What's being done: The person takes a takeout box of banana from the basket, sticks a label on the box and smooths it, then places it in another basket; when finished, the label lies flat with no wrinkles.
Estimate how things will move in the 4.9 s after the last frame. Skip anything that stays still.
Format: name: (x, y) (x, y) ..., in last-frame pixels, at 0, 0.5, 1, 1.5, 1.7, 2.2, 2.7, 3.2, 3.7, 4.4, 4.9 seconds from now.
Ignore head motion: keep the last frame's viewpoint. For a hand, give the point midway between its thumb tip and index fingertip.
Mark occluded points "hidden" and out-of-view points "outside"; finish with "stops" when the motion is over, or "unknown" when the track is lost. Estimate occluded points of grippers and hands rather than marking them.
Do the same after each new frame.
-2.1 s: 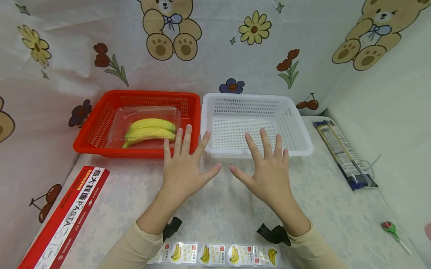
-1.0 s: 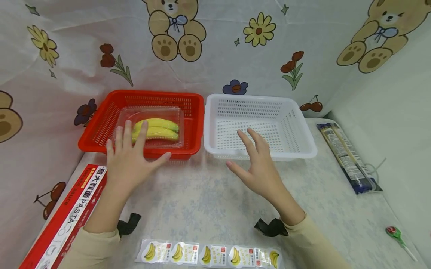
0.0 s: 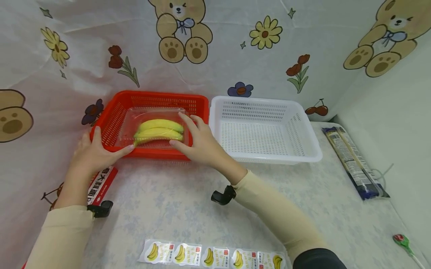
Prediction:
clear plastic takeout box of bananas: (155, 129) (155, 129) (153, 128) (151, 128) (151, 128) (151, 120) (156, 112) (170, 113) (188, 123) (201, 133) (209, 150)
left hand: (114, 136) (113, 137) (114, 137) (114, 137) (114, 137) (114, 138) (114, 139) (114, 138) (114, 139) (148, 126) (175, 144)
right hand: (175, 127) (165, 121) (171, 120) (171, 118) (171, 117) (173, 109) (182, 100) (201, 101) (220, 112) (238, 125) (243, 140)

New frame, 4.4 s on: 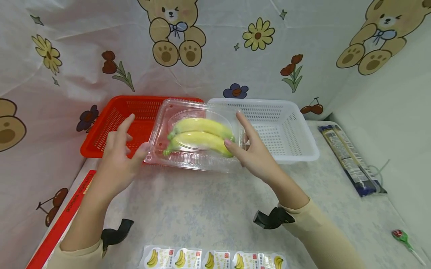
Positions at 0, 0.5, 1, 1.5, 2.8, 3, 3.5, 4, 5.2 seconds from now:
clear plastic takeout box of bananas: (196, 135) (203, 151) (205, 169) (211, 188) (245, 195) (252, 196) (263, 193) stops
left hand: (143, 130) (171, 147) (175, 166) (184, 189) (222, 197) (230, 195) (242, 190) (243, 191) (268, 266)
right hand: (233, 126) (239, 141) (240, 163) (249, 187) (277, 198) (285, 197) (297, 191) (299, 188) (282, 263)

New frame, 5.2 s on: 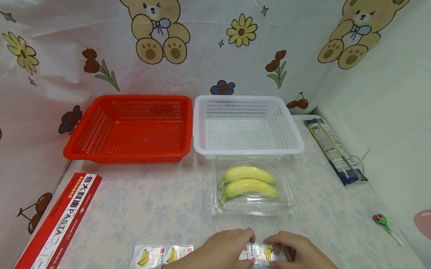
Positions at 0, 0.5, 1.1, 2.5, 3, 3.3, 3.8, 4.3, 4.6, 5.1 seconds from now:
banana label sticker: (261, 254) (261, 252) (261, 249) (261, 243) (263, 242) (264, 234) (258, 202) (255, 184) (253, 179) (252, 176)
backing strip of banana labels: (203, 256) (203, 255) (203, 255) (206, 246) stops
left hand: (258, 257) (255, 257) (257, 254) (257, 245) (258, 241) (257, 235) (250, 204) (247, 185) (246, 180) (247, 177)
right hand: (271, 253) (267, 254) (266, 251) (264, 246) (268, 242) (274, 235) (270, 206) (263, 185) (262, 181) (261, 179)

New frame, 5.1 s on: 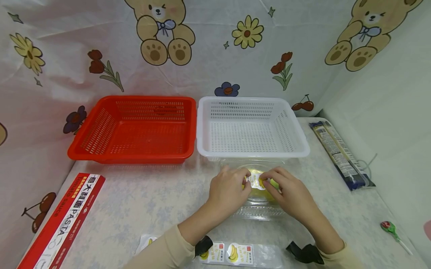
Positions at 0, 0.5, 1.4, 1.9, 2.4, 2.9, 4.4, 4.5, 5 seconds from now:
clear plastic takeout box of bananas: (256, 189) (256, 189) (256, 189) (256, 189) (256, 189) (256, 189) (252, 198) (250, 199) (245, 203)
banana label sticker: (257, 180) (257, 179) (257, 181) (257, 181) (257, 181) (257, 181) (253, 192) (251, 192) (247, 196)
left hand: (251, 181) (251, 180) (248, 182) (248, 182) (243, 181) (236, 183) (231, 195) (228, 196) (218, 199)
right hand: (266, 183) (265, 181) (269, 185) (270, 187) (286, 168) (302, 146) (301, 137) stops

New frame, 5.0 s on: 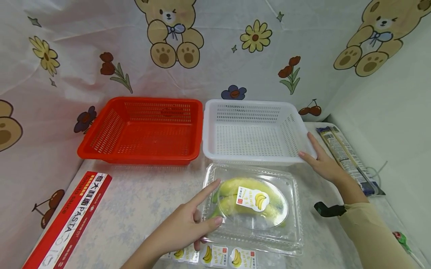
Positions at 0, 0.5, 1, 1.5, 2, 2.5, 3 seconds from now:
clear plastic takeout box of bananas: (251, 206) (249, 187) (255, 147) (256, 122) (255, 130) (254, 133) (253, 135)
banana label sticker: (253, 200) (249, 178) (251, 136) (255, 113) (258, 122) (257, 126) (255, 128)
left hand: (223, 202) (218, 182) (220, 140) (232, 113) (241, 118) (241, 121) (238, 126)

